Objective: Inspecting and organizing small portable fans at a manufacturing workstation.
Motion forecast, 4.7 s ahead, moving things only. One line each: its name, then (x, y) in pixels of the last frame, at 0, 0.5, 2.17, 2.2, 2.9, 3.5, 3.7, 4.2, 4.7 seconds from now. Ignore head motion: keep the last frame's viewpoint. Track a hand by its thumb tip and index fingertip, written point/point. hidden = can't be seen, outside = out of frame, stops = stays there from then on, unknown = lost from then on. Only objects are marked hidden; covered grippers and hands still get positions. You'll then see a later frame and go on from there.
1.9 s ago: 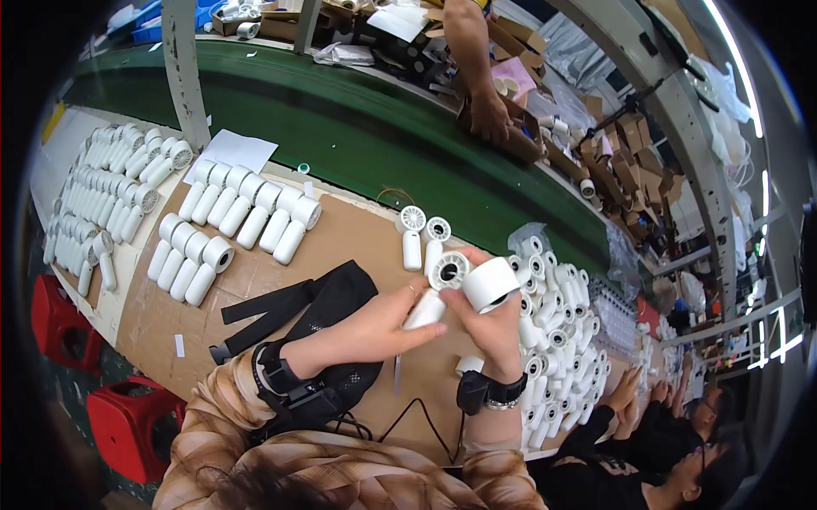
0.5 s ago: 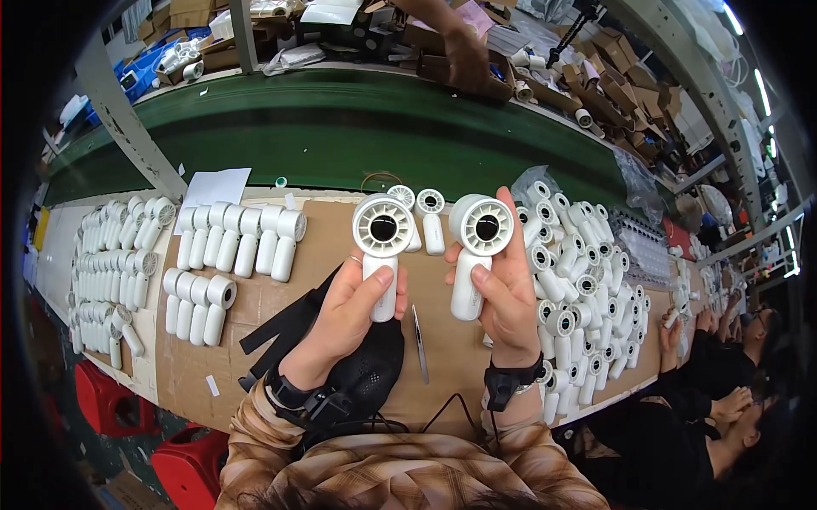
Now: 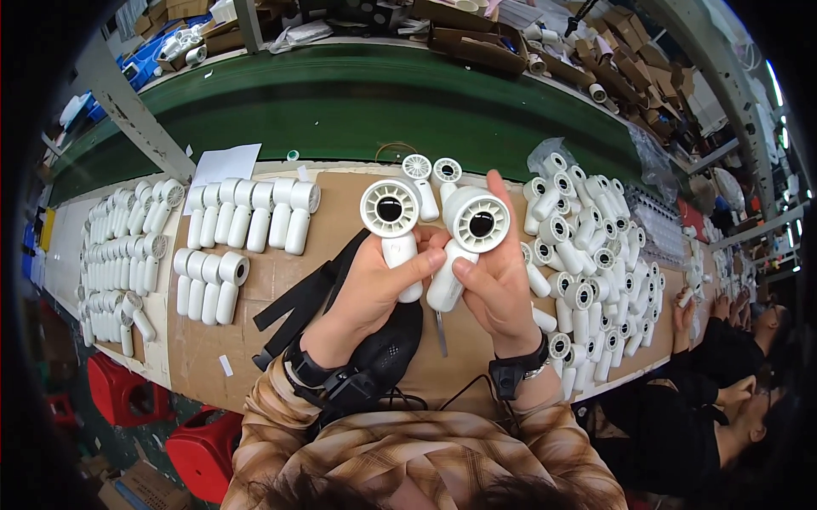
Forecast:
white handheld fan: (396, 235) (418, 257) (430, 282) (430, 282) (430, 284) (418, 271) (417, 269) (418, 269) (424, 268)
white handheld fan: (466, 242) (473, 253) (479, 284) (479, 284) (468, 295) (477, 277) stops
metal tweezers: (442, 334) (442, 334) (560, 282) (559, 282) (535, 318) (568, 337) (566, 350) (561, 358) (541, 348)
left hand: (440, 255)/(440, 231) (461, 291)/(463, 264) (457, 338)/(474, 278) (457, 339)/(474, 278) (457, 344)/(474, 284) (454, 336)/(465, 262) (455, 336)/(467, 261) (459, 336)/(464, 258) (464, 332)/(466, 260)
right hand: (464, 261)/(492, 178) (481, 260)/(493, 195) (551, 317)/(570, 291) (547, 315)/(566, 292) (498, 294)/(491, 291) (505, 307)/(507, 299) (514, 335)/(527, 320) (510, 333)/(523, 320) (498, 300)/(502, 298)

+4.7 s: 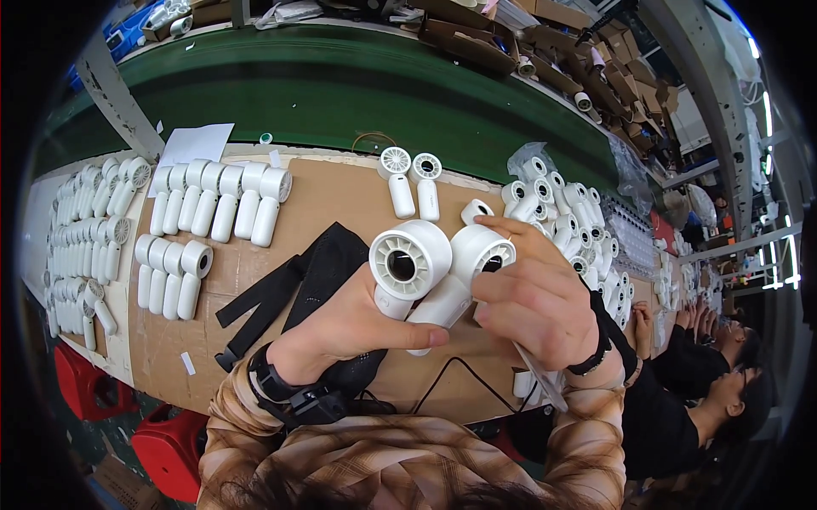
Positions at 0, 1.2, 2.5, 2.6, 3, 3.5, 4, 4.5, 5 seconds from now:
white handheld fan: (405, 273) (395, 271) (397, 231) (363, 209) (361, 214) (428, 298) (407, 310) (397, 315) (414, 330)
white handheld fan: (460, 280) (455, 283) (457, 232) (418, 193) (418, 204) (496, 288) (491, 277) (470, 316) (473, 322)
metal tweezers: (536, 370) (560, 363) hidden hidden hidden hidden hidden hidden hidden
left hand: (446, 343)/(448, 266) (438, 341)/(450, 274) (440, 272)/(440, 244) (414, 244)/(422, 207) (407, 241)/(420, 213) (460, 352)/(461, 315) (429, 338)/(435, 314) (427, 329)/(438, 303) (444, 345)/(449, 310)
right hand: (483, 312)/(491, 312) (501, 305)/(504, 314) (541, 305)/(545, 290) (527, 311)/(529, 297) unknown

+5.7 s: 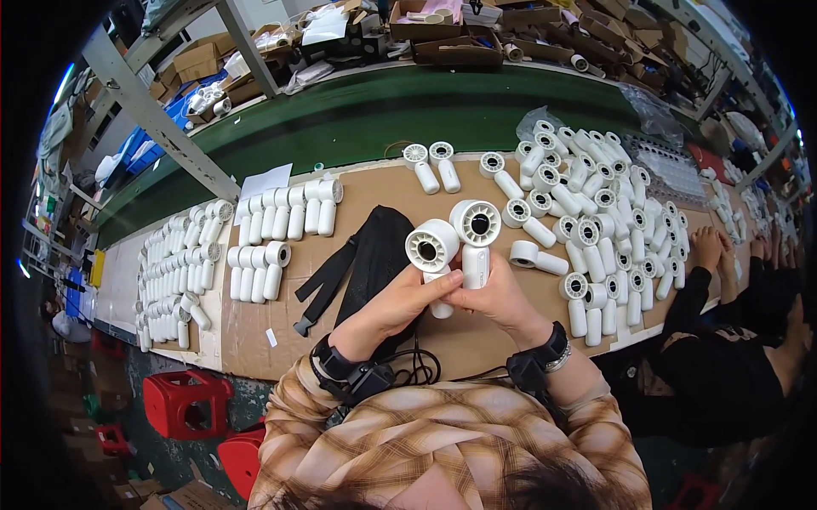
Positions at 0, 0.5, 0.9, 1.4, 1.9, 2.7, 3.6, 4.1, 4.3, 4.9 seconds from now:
white handheld fan: (434, 260) (425, 239) (417, 207) (388, 195) (378, 195) (364, 190) (390, 193) (394, 194) (393, 192) (382, 188)
white handheld fan: (476, 240) (480, 231) (487, 193) (465, 185) (450, 181) (435, 173) (451, 178) (453, 179) (458, 179) (459, 169)
left hand: (456, 273)/(462, 250) (442, 248)/(447, 232) (423, 220)/(427, 203) (394, 207)/(404, 199) (379, 201)/(388, 192) (364, 192)/(375, 189) (391, 201)/(398, 189) (402, 209)/(396, 180) (401, 211)/(395, 177) (390, 207)/(375, 164)
right hand: (443, 290)/(445, 254) (462, 260)/(455, 238) (488, 202)/(463, 201) (469, 188)/(446, 193) (451, 188)/(434, 183) (437, 180)/(422, 170) (452, 188)/(431, 179) (454, 193)/(438, 188) (457, 197)/(445, 186) (459, 191)/(461, 159)

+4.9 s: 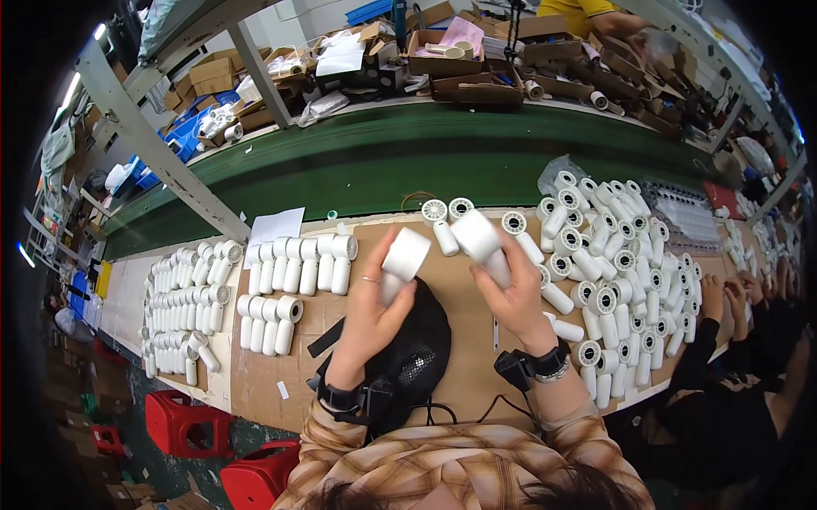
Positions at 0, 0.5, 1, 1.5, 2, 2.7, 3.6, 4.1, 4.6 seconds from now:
white handheld fan: (401, 265) (389, 269) (400, 269) (398, 277) (397, 276) (401, 275) (384, 266) stops
white handheld fan: (483, 246) (482, 266) (496, 256) (492, 255) (483, 253) (477, 250) (472, 256) stops
left hand: (409, 285)/(395, 238) (389, 283)/(357, 238) (395, 284)/(357, 241) (397, 287)/(349, 258) (396, 289)/(347, 254) (395, 289)/(357, 244) (392, 286)/(340, 240) (395, 285)/(345, 237) (395, 285)/(345, 235)
right hand: (481, 270)/(484, 235) (514, 269)/(509, 236) (505, 272)/(509, 238) (489, 273)/(500, 237) (486, 281)/(499, 235) (476, 280)/(495, 234) (474, 283)/(500, 231) (471, 285)/(491, 234) (472, 285)/(489, 236)

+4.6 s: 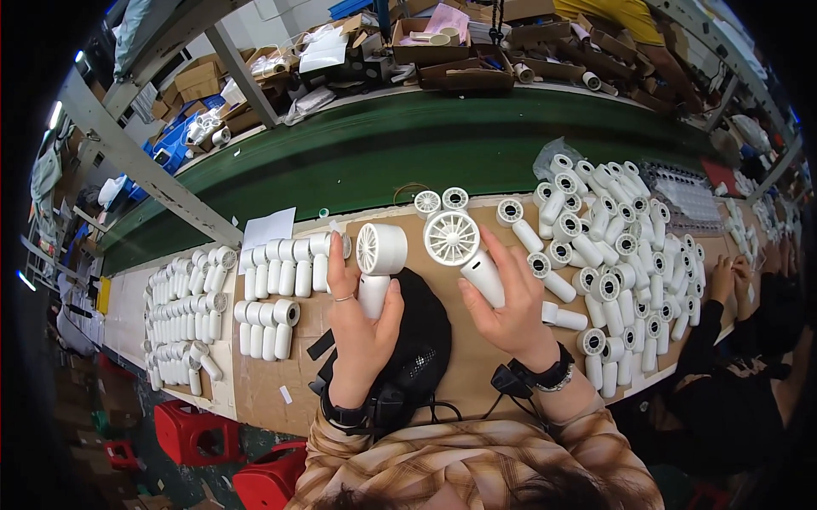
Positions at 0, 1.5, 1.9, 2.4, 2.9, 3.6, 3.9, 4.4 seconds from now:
white handheld fan: (378, 265) (376, 282) (389, 281) (347, 280) (293, 314) (308, 315) (302, 316) (296, 322)
white handheld fan: (463, 252) (435, 278) (444, 277) (380, 275) (313, 322) (326, 322) (321, 321) (313, 326)
black bag with straps: (411, 342) (411, 342) (411, 342) (411, 342) (384, 368) (392, 380) (390, 377) (414, 359)
left hand: (389, 284)/(333, 236) (413, 296)/(390, 264) (424, 292)/(419, 264) (389, 276)/(365, 246) (323, 332)/(287, 294) (340, 334)/(305, 298) (333, 326)/(289, 299) (316, 331)/(275, 301)
right hand: (470, 281)/(486, 229) (436, 307)/(423, 265) (465, 291)/(426, 283) (404, 291)/(397, 281) (358, 354)/(351, 314) (380, 356)/(379, 347) (377, 356)/(377, 348) (462, 322)/(447, 305)

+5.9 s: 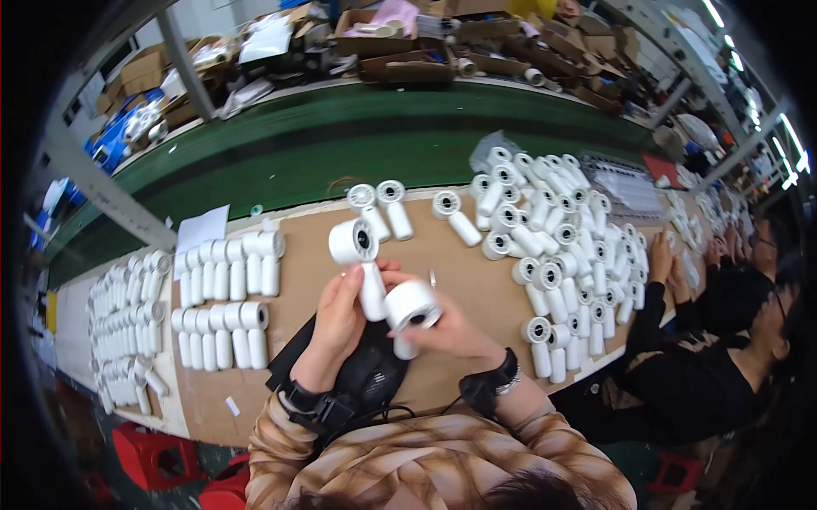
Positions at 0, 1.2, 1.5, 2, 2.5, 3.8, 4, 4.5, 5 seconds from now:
white handheld fan: (361, 261) (373, 273) (373, 274) (367, 273) (356, 266) (356, 292) (355, 297) (347, 290) (365, 306)
white handheld fan: (411, 315) (438, 272) (437, 274) (437, 276) (443, 264) (450, 283) stops
left hand: (364, 269)/(387, 260) (367, 281)/(388, 273) (369, 285)/(385, 274) (365, 284)/(381, 279) (360, 282)/(369, 268) (331, 297)/(338, 269) (334, 299)/(333, 270) (345, 300)/(331, 259) (359, 311)/(346, 269)
right hand: (404, 330)/(392, 293) (442, 281)/(425, 252) (443, 285)/(426, 247) (436, 290)/(431, 237) (433, 288)/(455, 230) (451, 291)/(458, 236) (451, 292)/(458, 234) (445, 295)/(459, 232) (442, 298)/(452, 234)

